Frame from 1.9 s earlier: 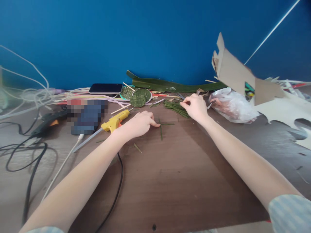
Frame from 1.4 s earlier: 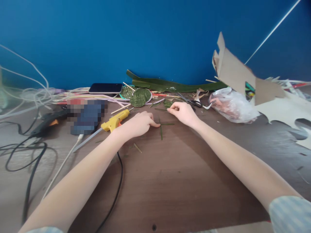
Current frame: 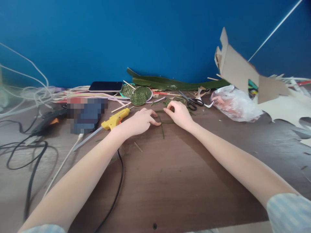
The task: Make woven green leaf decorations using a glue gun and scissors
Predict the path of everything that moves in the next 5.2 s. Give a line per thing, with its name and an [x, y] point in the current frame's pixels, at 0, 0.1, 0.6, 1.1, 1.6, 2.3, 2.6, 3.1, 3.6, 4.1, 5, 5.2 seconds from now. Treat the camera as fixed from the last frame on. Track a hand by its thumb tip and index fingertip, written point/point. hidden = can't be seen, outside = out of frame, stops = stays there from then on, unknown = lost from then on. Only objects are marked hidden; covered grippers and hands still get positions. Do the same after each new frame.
thin green leaf strip: [160, 111] [160, 111] [159, 111] [160, 108] [159, 111] [161, 114] [161, 115] [161, 115] [160, 115] [160, 116] [162, 119] [162, 120]
right hand: [164, 109]/[169, 112] [163, 109]/[166, 111] [161, 108]/[165, 110] [165, 106]/[168, 108] [165, 111]/[164, 112] [164, 115]/[161, 115] [166, 115]/[162, 114] [167, 116]/[161, 113] [162, 114]/[160, 115] [166, 115]/[162, 114] [167, 114]/[165, 114] [164, 119]/[165, 118]

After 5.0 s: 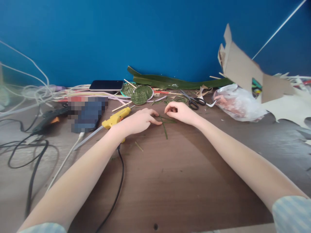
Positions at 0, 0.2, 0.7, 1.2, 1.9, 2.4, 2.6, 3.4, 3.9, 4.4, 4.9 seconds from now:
left hand: [147, 121]/[161, 126] [148, 121]/[161, 125] [148, 121]/[161, 125] [153, 121]/[161, 124] [152, 117]/[159, 119] [154, 120]/[163, 119] [153, 120]/[163, 120] [156, 122]/[158, 121] [156, 122]/[157, 122] [156, 120]/[156, 122] [151, 117]/[154, 119]
right hand: [168, 113]/[166, 114] [165, 118]/[166, 117] [166, 119]/[167, 118] [166, 119]/[164, 121] [166, 119]/[165, 120] [167, 124]/[166, 120] [167, 124]/[166, 121] [167, 120]/[167, 119] [167, 121]/[167, 119] [174, 105]/[173, 105] [178, 107]/[180, 106]

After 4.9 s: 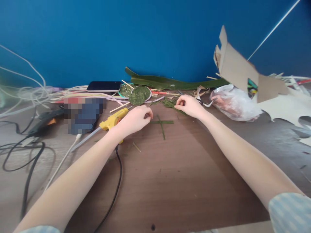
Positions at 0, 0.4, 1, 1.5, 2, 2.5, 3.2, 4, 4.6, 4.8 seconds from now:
thin green leaf strip: hidden [174, 101] [160, 113] [160, 117] [169, 130] [168, 142] [165, 141] [164, 138] [160, 133] [161, 133]
left hand: [148, 118]/[151, 120] [152, 118]/[147, 119] [152, 109]/[153, 115] [152, 118]/[149, 124] [154, 119]/[158, 121] [163, 137]/[163, 135] [162, 135]/[164, 135] [165, 136]/[163, 134] [157, 127]/[160, 122] [156, 130]/[160, 122]
right hand: [175, 107]/[178, 107] [178, 101]/[179, 102] [166, 112]/[166, 113] [167, 117]/[169, 120] [177, 125]/[180, 128] [178, 135]/[181, 136] [172, 138]/[179, 137] [170, 135]/[177, 136] [169, 133]/[175, 134] [169, 132]/[174, 134]

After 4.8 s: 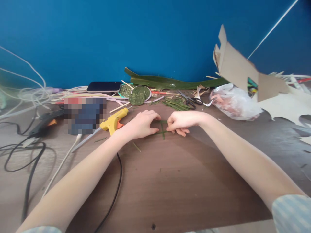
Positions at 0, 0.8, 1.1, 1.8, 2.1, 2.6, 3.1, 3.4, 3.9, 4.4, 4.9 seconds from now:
thin green leaf strip: [161, 133] [162, 125] [162, 124] [163, 123] stops
thin green leaf strip: hidden hidden hidden hidden hidden hidden [175, 102] [169, 102] [161, 106] [166, 108] [166, 109]
right hand: [169, 132]/[174, 133] [167, 126]/[173, 129] [167, 124]/[173, 127] [167, 124]/[173, 125] [172, 111]/[175, 113] [179, 108]/[180, 108] [178, 104]/[178, 107] [174, 105]/[175, 105] [168, 111]/[164, 109] [172, 111]/[170, 110] [172, 118]/[170, 119]

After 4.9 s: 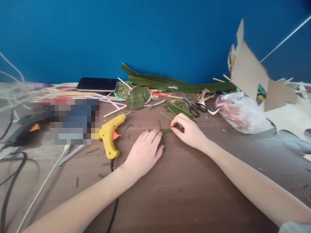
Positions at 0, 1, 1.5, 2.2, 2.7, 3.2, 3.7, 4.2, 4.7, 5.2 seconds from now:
thin green leaf strip: [169, 118] [170, 119] [170, 119] [170, 120] [168, 121] [170, 121] [169, 122] [174, 126] [169, 125] [167, 123]
right hand: [174, 128]/[173, 129] [174, 128]/[176, 130] [174, 129]/[176, 130] [175, 127]/[176, 131] [173, 127]/[172, 128] [175, 130]/[174, 129] [173, 129]/[172, 128] [174, 128]/[172, 124] [173, 131]/[168, 128] [171, 133]/[166, 126]

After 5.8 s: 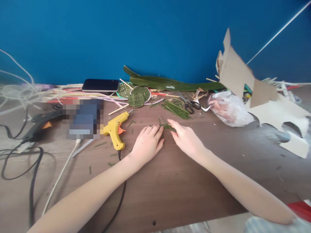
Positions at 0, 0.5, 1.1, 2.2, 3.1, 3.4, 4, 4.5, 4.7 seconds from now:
thin green leaf strip: [167, 124] [170, 126] [165, 124] [164, 131] stops
left hand: [162, 139]/[163, 128] [162, 139]/[163, 128] [162, 139]/[163, 128] [160, 137]/[163, 126] [160, 135]/[162, 128] [160, 135]/[162, 128] [158, 134]/[162, 128] [155, 133]/[161, 127] [155, 133]/[162, 129]
right hand: [173, 131]/[167, 120] [176, 132]/[171, 124] [168, 138]/[165, 134] [165, 134]/[162, 121] [171, 127]/[165, 129] [174, 126]/[169, 126] [164, 146]/[164, 130] [164, 144]/[164, 129] [164, 144]/[164, 129]

